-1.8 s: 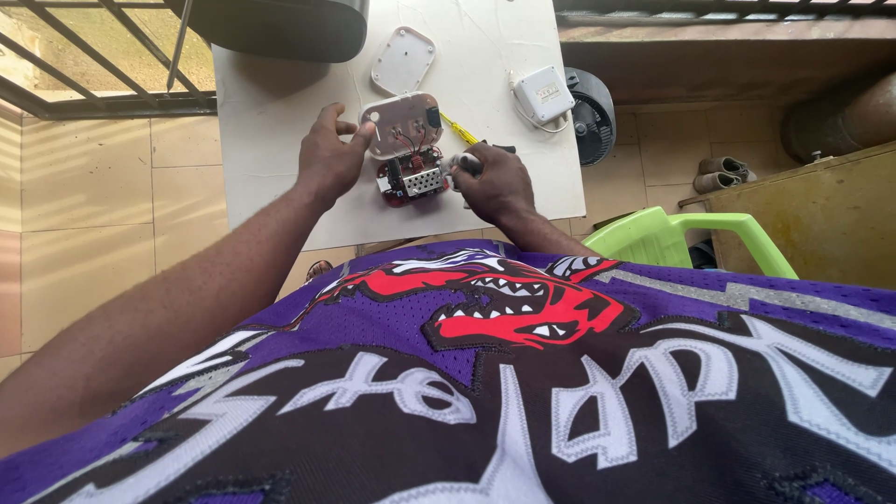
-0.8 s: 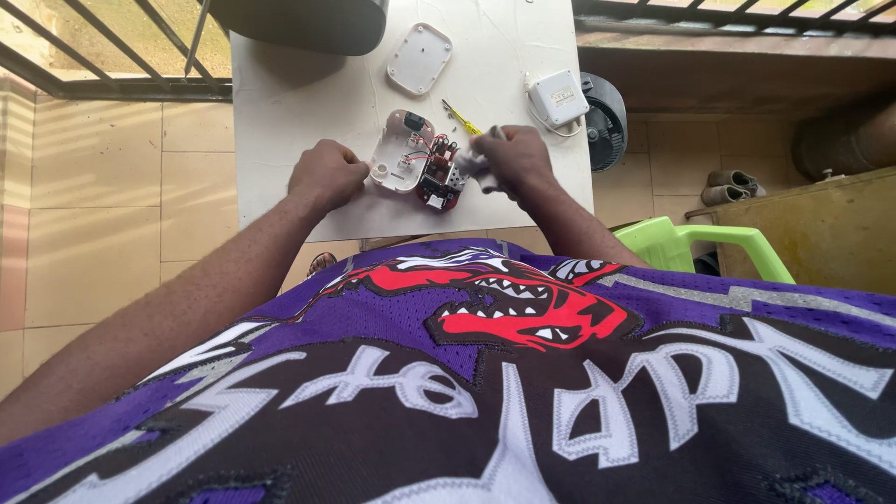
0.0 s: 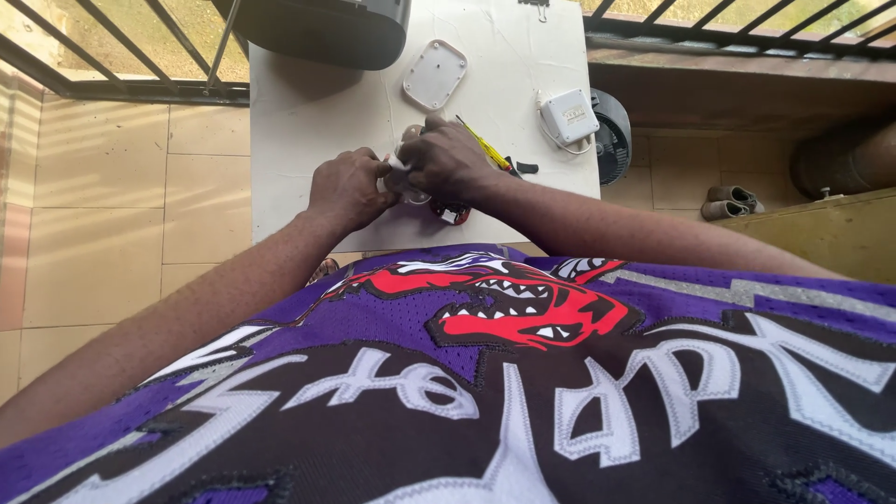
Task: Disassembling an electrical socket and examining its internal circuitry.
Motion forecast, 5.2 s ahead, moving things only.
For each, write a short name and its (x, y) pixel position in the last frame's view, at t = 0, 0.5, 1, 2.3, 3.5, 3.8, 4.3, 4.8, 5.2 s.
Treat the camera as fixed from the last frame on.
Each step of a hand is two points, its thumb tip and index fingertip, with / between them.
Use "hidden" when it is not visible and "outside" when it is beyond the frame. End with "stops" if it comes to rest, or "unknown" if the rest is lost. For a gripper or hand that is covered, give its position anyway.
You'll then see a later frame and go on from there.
opened white socket with circuit board: (419, 186) (419, 203) (425, 213) (422, 214) (423, 210) (423, 213) (425, 187) (416, 202) (420, 200)
small grey-white cloth: (399, 168) (403, 167) (405, 172) (400, 167) (405, 165) (405, 166) (430, 142) (404, 168) (409, 169)
left hand: (401, 200)/(390, 179) (398, 213)/(379, 198) (400, 209)/(390, 196) (400, 206)/(385, 197) (400, 209)/(386, 200) (397, 208)/(380, 200) (399, 204)/(380, 199) (400, 204)/(389, 194) (400, 202)/(393, 191)
right hand: (400, 174)/(408, 163) (404, 179)/(410, 161) (407, 187)/(406, 167) (408, 187)/(406, 171) (415, 187)/(413, 151) (417, 190)/(412, 162) (427, 150)/(419, 143) (417, 181)/(412, 169) (415, 179)/(413, 172)

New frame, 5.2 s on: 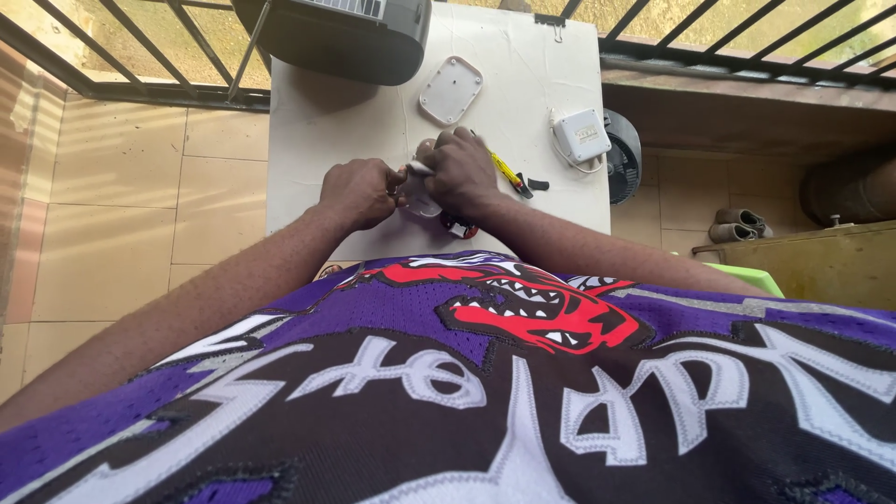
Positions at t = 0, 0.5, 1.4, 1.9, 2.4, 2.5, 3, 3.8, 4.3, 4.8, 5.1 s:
opened white socket with circuit board: (427, 200) (436, 218) (429, 205) (426, 208) (425, 210) (426, 211) (422, 207) (422, 210) (423, 212) (441, 185) (444, 185)
small grey-white cloth: (417, 169) (408, 185) (416, 172) (413, 170) (414, 169) (414, 170) (412, 169) (411, 166) (412, 173) (464, 147) (481, 141)
left hand: (408, 202)/(401, 190) (403, 206)/(385, 206) (406, 203)/(398, 198) (404, 202)/(393, 194) (403, 200)/(392, 199) (402, 201)/(394, 198) (398, 199)/(389, 198) (397, 198)/(399, 187) (399, 198)/(393, 194) (400, 195)/(395, 193) (401, 195)/(398, 187)
right hand: (423, 179)/(421, 172) (413, 199)/(417, 193) (417, 173)/(424, 164) (421, 186)/(424, 174) (415, 189)/(423, 156) (417, 186)/(422, 161) (408, 185)/(420, 152) (416, 187)/(429, 161) (414, 196)/(431, 168) (462, 131)/(449, 130) (482, 105)/(468, 110)

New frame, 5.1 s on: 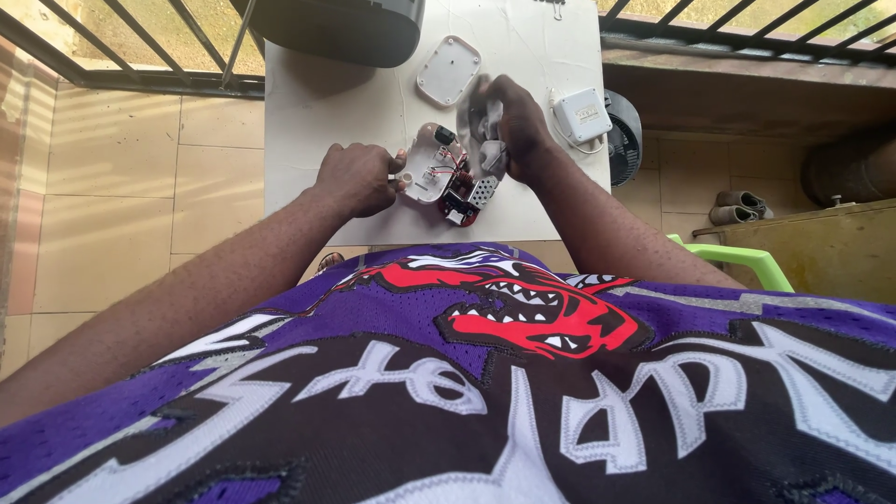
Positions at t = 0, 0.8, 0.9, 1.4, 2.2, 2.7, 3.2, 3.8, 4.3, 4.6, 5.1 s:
opened white socket with circuit board: (447, 174) (437, 145) (436, 144) (439, 143) (441, 136) (432, 161) (438, 136) stops
small grey-white cloth: (484, 129) (407, 175) (409, 178) (404, 171) (404, 165) (440, 157) (406, 168) (411, 168) (409, 157) (401, 168) (399, 170)
left hand: (402, 184)/(399, 176) (395, 185)/(393, 181) (404, 187)/(389, 181) (406, 193)/(387, 185) (407, 179)/(386, 176) (403, 181)/(402, 155) (395, 178)/(399, 159) (397, 177)/(397, 160) (398, 178)/(393, 164) (393, 174)/(401, 157) (392, 175)/(393, 170)
right hand: (486, 91)/(471, 96) (414, 188)/(415, 169) (415, 187)/(421, 167) (418, 189)/(417, 172) (423, 180)/(418, 164) (455, 142)/(447, 136) (419, 182)/(415, 161) (435, 188)/(416, 178) (413, 172)/(419, 153) (408, 186)/(408, 183) (403, 184)/(415, 185)

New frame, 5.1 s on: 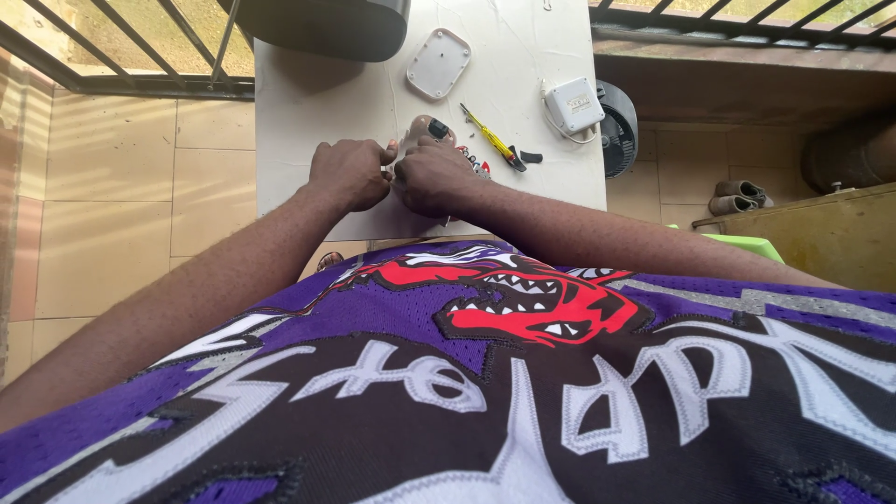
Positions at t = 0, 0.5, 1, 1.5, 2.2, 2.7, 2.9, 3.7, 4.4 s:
opened white socket with circuit board: (428, 139) (429, 136) (423, 143) (428, 135) (427, 134) (426, 137) (432, 184) (428, 189) (437, 174)
small grey-white cloth: (393, 171) (393, 169) (398, 161) (392, 164) (390, 164) (396, 170) (408, 163) (405, 166) (416, 150)
right hand: (397, 185)/(410, 186) (397, 182)/(403, 165) (396, 171)/(401, 156) (402, 188)/(387, 178) (400, 185)/(390, 177) (402, 185)/(404, 184) (411, 162)/(412, 158) (409, 157)/(404, 158) (415, 130)/(411, 127)

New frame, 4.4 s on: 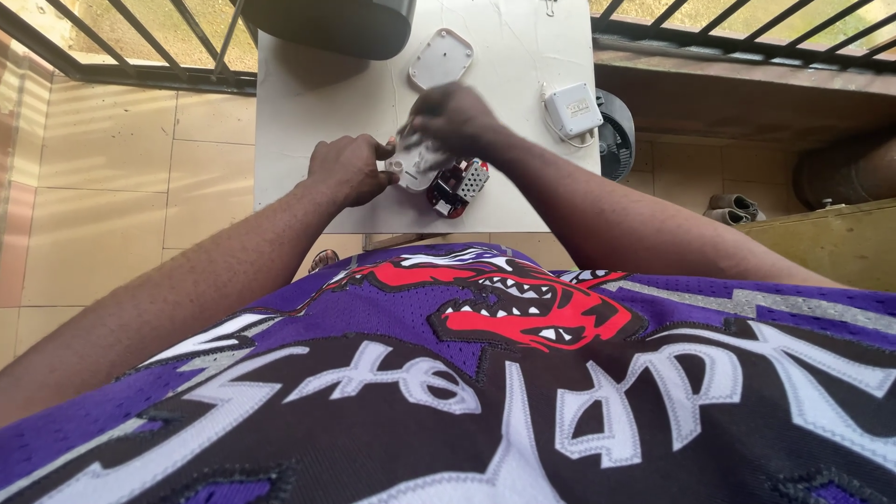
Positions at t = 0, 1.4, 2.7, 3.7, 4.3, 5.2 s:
opened white socket with circuit board: (438, 169) (434, 170) (427, 154) (434, 163) stops
small grey-white cloth: (419, 144) (434, 125) (434, 164) (471, 167) (463, 160) (452, 158)
left hand: (397, 182)/(391, 160) (424, 197)/(392, 163) (429, 192)/(396, 140) (426, 194)/(392, 149) (428, 195)/(390, 161) (428, 197)/(392, 158)
right hand: (418, 125)/(414, 122) (429, 121)/(433, 109) (439, 164)/(433, 158) (455, 151)/(460, 145) (453, 140)/(450, 130) (449, 142)/(439, 139)

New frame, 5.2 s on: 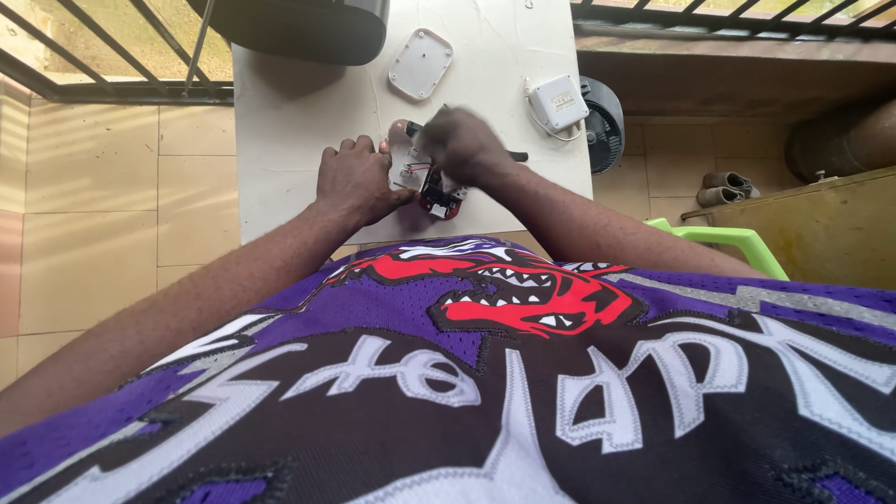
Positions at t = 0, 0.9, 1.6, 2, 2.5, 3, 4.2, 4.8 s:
opened white socket with circuit board: (421, 169) (429, 165) (428, 168) (427, 177) (422, 183) (423, 188) (422, 180) (412, 188)
small grey-white cloth: (440, 161) (462, 109) (453, 113) (406, 142) (400, 144) (402, 144) (410, 136) (392, 145)
left hand: (417, 201)/(380, 164) (417, 199)/(382, 167) (416, 200)/(381, 162) (418, 200)/(380, 167) (410, 206)/(381, 165) (411, 214)/(386, 182) (408, 209)/(383, 174) (389, 185)/(387, 151)
right hand: (435, 145)/(426, 143) (454, 83)/(453, 85) (456, 89)/(453, 88) (403, 132)/(400, 124) (399, 144)/(400, 137) (399, 139)/(411, 128) (405, 126)/(409, 126) (384, 135)/(401, 147)

